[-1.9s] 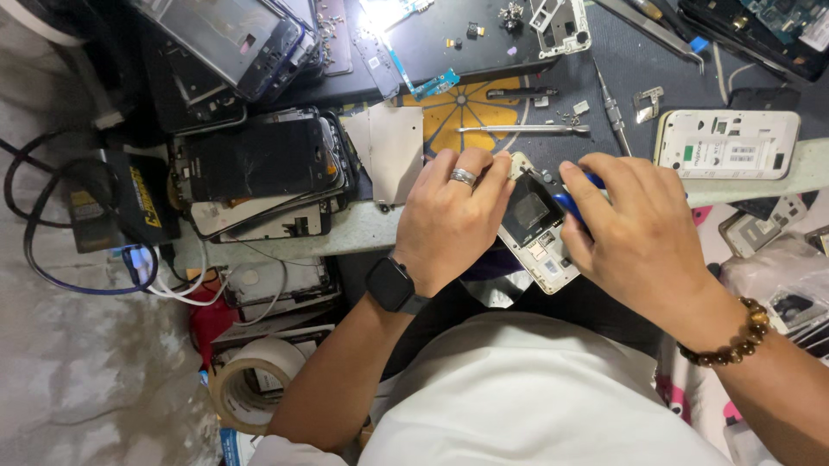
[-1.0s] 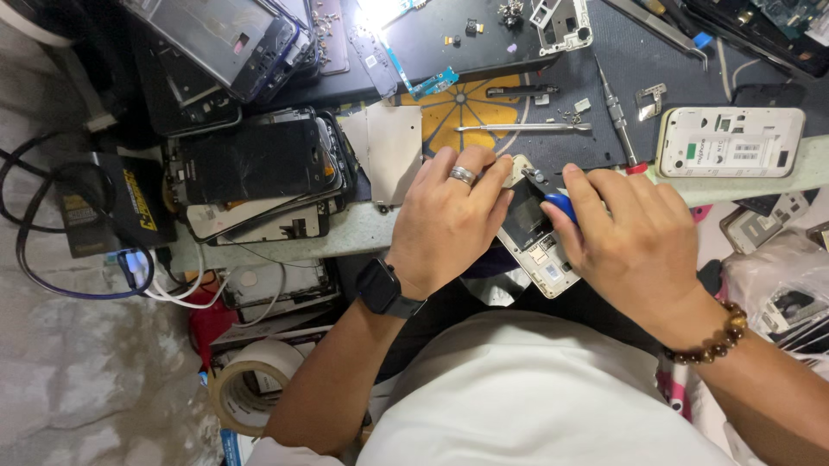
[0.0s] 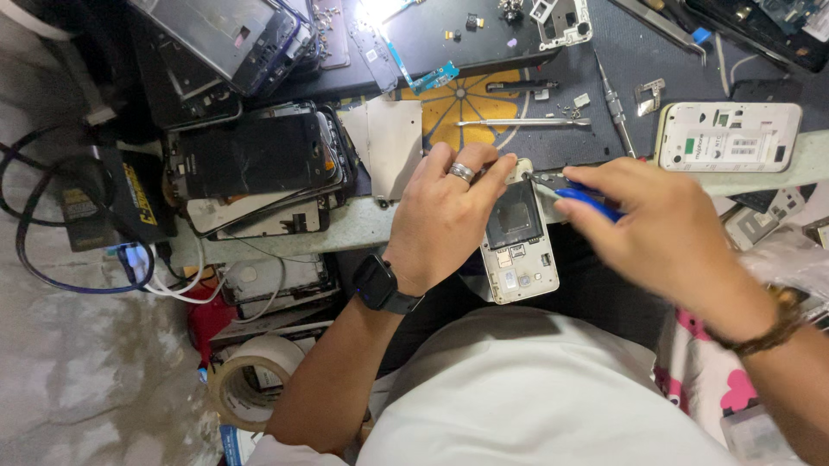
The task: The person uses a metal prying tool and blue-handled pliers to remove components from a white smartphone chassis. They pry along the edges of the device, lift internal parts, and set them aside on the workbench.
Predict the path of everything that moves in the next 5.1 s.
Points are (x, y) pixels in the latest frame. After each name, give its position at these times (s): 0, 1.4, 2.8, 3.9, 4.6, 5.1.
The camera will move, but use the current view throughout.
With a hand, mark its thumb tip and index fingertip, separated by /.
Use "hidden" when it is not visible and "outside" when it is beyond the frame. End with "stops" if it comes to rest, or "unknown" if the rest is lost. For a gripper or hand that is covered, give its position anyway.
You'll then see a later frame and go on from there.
white smartphone chassis: (517, 233) (518, 233) (513, 230) (509, 216) (516, 221) (515, 222)
blue-handled pliers: (578, 195) (566, 184) (568, 197) (593, 201) (558, 193) (553, 189)
left hand: (499, 188)/(510, 158) (500, 189)/(511, 159) (528, 165)/(527, 141) (481, 182)/(484, 165) (489, 190)/(488, 176) (489, 192)/(490, 175)
right hand: (567, 211)/(571, 179) (570, 195)/(564, 179) (592, 175)/(549, 194) (600, 225)/(578, 183) (553, 216)/(556, 165) (547, 210)/(548, 161)

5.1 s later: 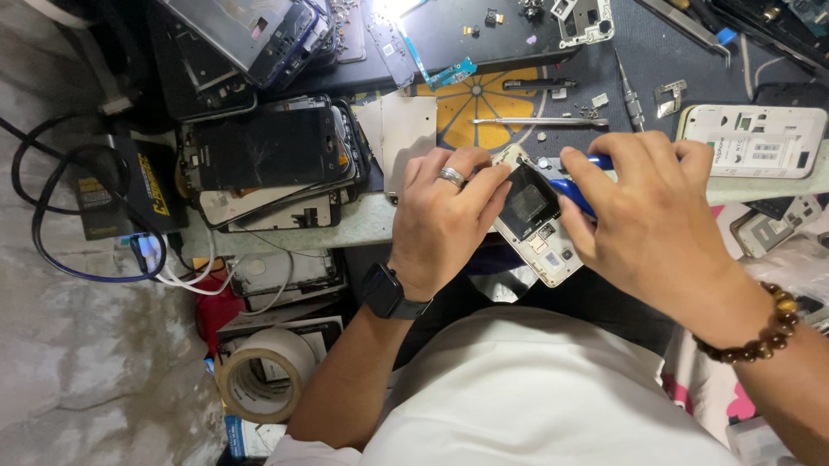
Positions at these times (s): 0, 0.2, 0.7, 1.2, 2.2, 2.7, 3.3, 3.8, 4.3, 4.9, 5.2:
white smartphone chassis: (531, 217) (533, 218) (535, 219) (552, 206) (545, 209) (564, 247) (572, 221) (546, 204) (547, 218) (534, 220) (535, 220)
blue-handled pliers: (571, 185) (569, 179) (571, 191) (567, 195) (562, 187) (569, 194) (630, 223) (584, 225) (598, 197) (589, 172) (593, 187)
left hand: (506, 186)/(507, 169) (505, 188)/(506, 171) (506, 188)/(506, 176) (525, 246)/(518, 195) (525, 242)/(517, 202) (547, 257)/(554, 216) (538, 249)/(535, 207) (530, 186)/(524, 151) (523, 177)/(528, 148) stops
right hand: (564, 206)/(568, 157) (565, 202)/(567, 158) (560, 211)/(562, 168) (570, 225)/(565, 174) (561, 209)/(562, 172) (552, 194)/(559, 162) (595, 257)/(616, 192) (546, 253)/(592, 194) (587, 209)/(592, 166) (595, 201)/(589, 154) (592, 205)/(592, 161)

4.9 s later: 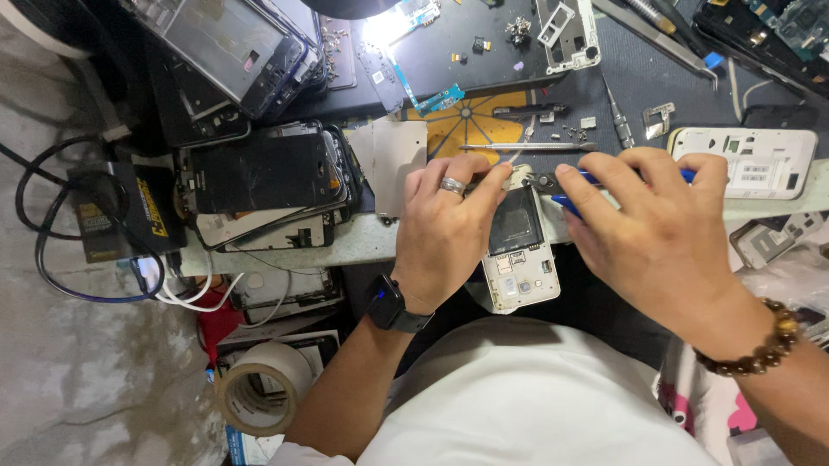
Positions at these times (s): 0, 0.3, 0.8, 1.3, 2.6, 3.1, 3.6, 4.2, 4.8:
white smartphone chassis: (517, 239) (517, 239) (523, 236) (529, 234) (533, 237) (533, 237) (533, 238) (540, 234) (530, 235)
blue-handled pliers: (569, 193) (573, 207) (578, 218) (573, 211) (577, 216) (578, 218) (579, 214) (567, 193) (545, 193)
left hand: (501, 196)/(509, 167) (500, 196)/(508, 167) (500, 196)/(503, 169) (501, 199)/(501, 171) (502, 203)/(504, 175) (504, 199)/(504, 171) (504, 200)/(501, 173) (508, 207)/(497, 185) (506, 210)/(495, 190)
right hand: (576, 221)/(567, 176) (573, 224)/(570, 182) (575, 243)/(570, 186) (575, 241)/(570, 187) (571, 231)/(567, 195) (571, 240)/(568, 189) (576, 231)/(571, 180) (576, 213)/(581, 178) (564, 218)/(585, 209)

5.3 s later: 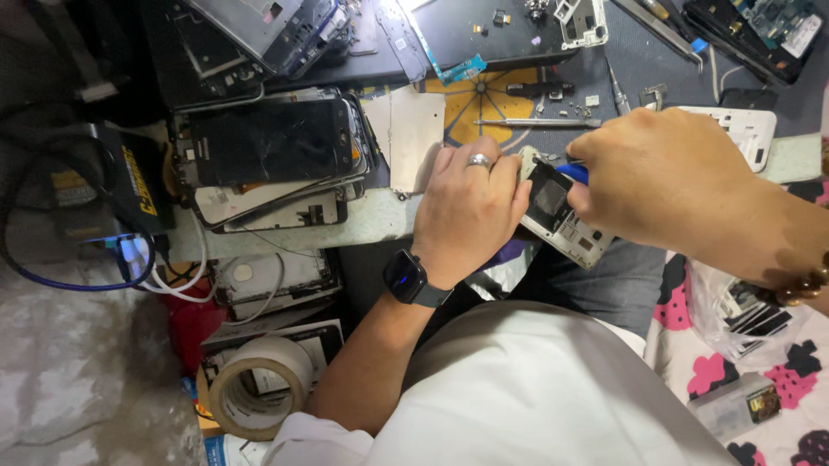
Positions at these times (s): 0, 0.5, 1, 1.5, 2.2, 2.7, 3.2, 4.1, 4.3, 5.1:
white smartphone chassis: (554, 208) (557, 206) (563, 218) (544, 216) (534, 208) (531, 207) (529, 207) (525, 206) (526, 207) (561, 205)
blue-handled pliers: (570, 171) (583, 180) (586, 174) (607, 191) (602, 172) (604, 120) (576, 79) (586, 159) (601, 171) (602, 166)
left hand: (528, 183)/(515, 171) (529, 183)/(518, 166) (531, 189)/(525, 168) (526, 173)/(532, 147) (532, 165)/(537, 137) (532, 164)/(537, 136) (531, 163)/(535, 135) (527, 161)/(529, 134) (529, 162)/(530, 135) (538, 173)/(517, 163)
right hand: (582, 189)/(595, 177) (582, 196)/(578, 164) (574, 188)/(565, 160) (601, 203)/(598, 157) (612, 196)/(601, 146) (621, 156)/(578, 135) (614, 135)/(565, 125) (609, 170)/(594, 144) (595, 182)/(590, 152) (594, 192)/(594, 141)

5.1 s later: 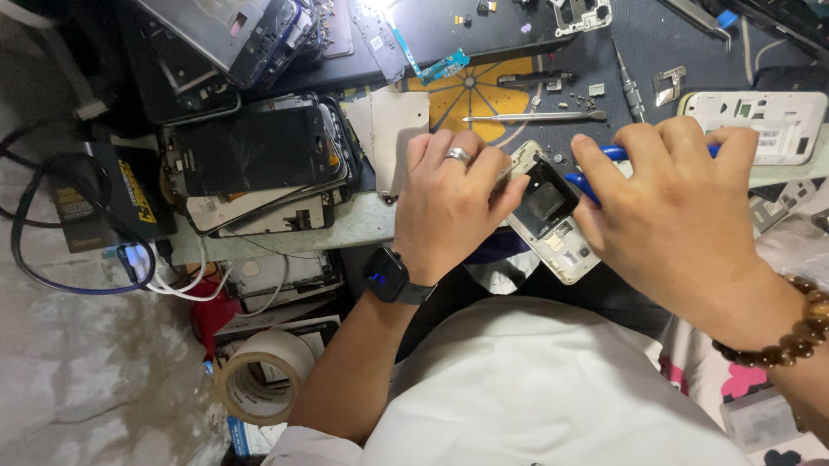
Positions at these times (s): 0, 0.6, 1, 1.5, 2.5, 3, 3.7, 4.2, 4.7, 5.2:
blue-handled pliers: (591, 172) (578, 174) (574, 177) (597, 179) (584, 168) (586, 176) (589, 188) (579, 161) (583, 184) (581, 171)
left hand: (523, 178)/(500, 168) (524, 183)/(514, 153) (523, 188)/(516, 150) (528, 183)/(517, 154) (525, 177)/(514, 154) (522, 180)/(510, 157) (524, 183)/(514, 154) stops
right hand: (584, 200)/(581, 145) (571, 193)/(576, 149) (573, 195)/(578, 154) (583, 188)/(585, 157) (585, 183)/(596, 154) (586, 186)/(598, 186) (574, 191)/(582, 161) (587, 173)/(575, 168) (579, 195)/(584, 147) (580, 187)/(579, 166)

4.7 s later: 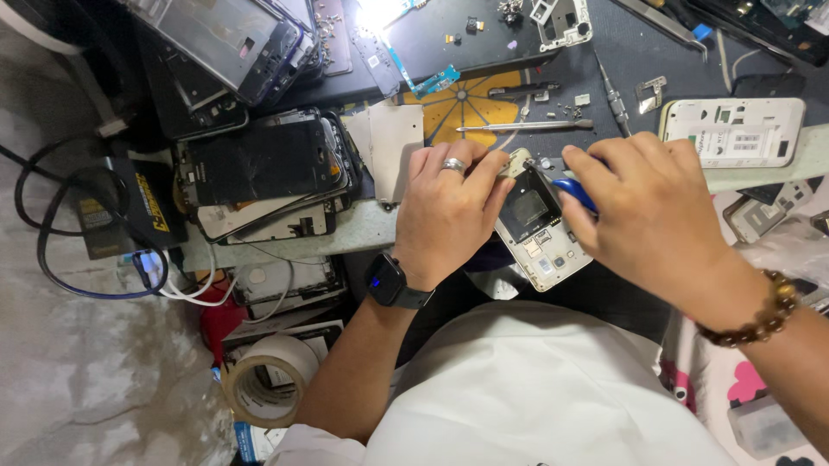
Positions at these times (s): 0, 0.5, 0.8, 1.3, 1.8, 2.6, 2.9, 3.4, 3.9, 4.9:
white smartphone chassis: (535, 220) (536, 217) (534, 217) (527, 217) (529, 218) (523, 217) (514, 209) stops
blue-handled pliers: (570, 189) (569, 177) (591, 179) (577, 189) (578, 183) (580, 181) (592, 180) (589, 178) (571, 147) (555, 169)
left hand: (509, 181)/(505, 158) (508, 180)/(504, 158) (509, 181)/(506, 158) (506, 180)/(507, 153) (508, 177)/(506, 154) (509, 174)/(508, 150) (503, 163)/(505, 140) (510, 192)/(502, 159) (500, 187)/(494, 160) (499, 191)/(495, 161)
right hand: (566, 199)/(569, 154) (568, 192)/(568, 173) (576, 190)/(582, 155) (570, 202)/(573, 160) (568, 194)/(569, 175) (578, 200)/(581, 153) (589, 191)/(594, 143) (576, 190)/(583, 142) (579, 173)/(562, 135) (561, 189)/(578, 166)

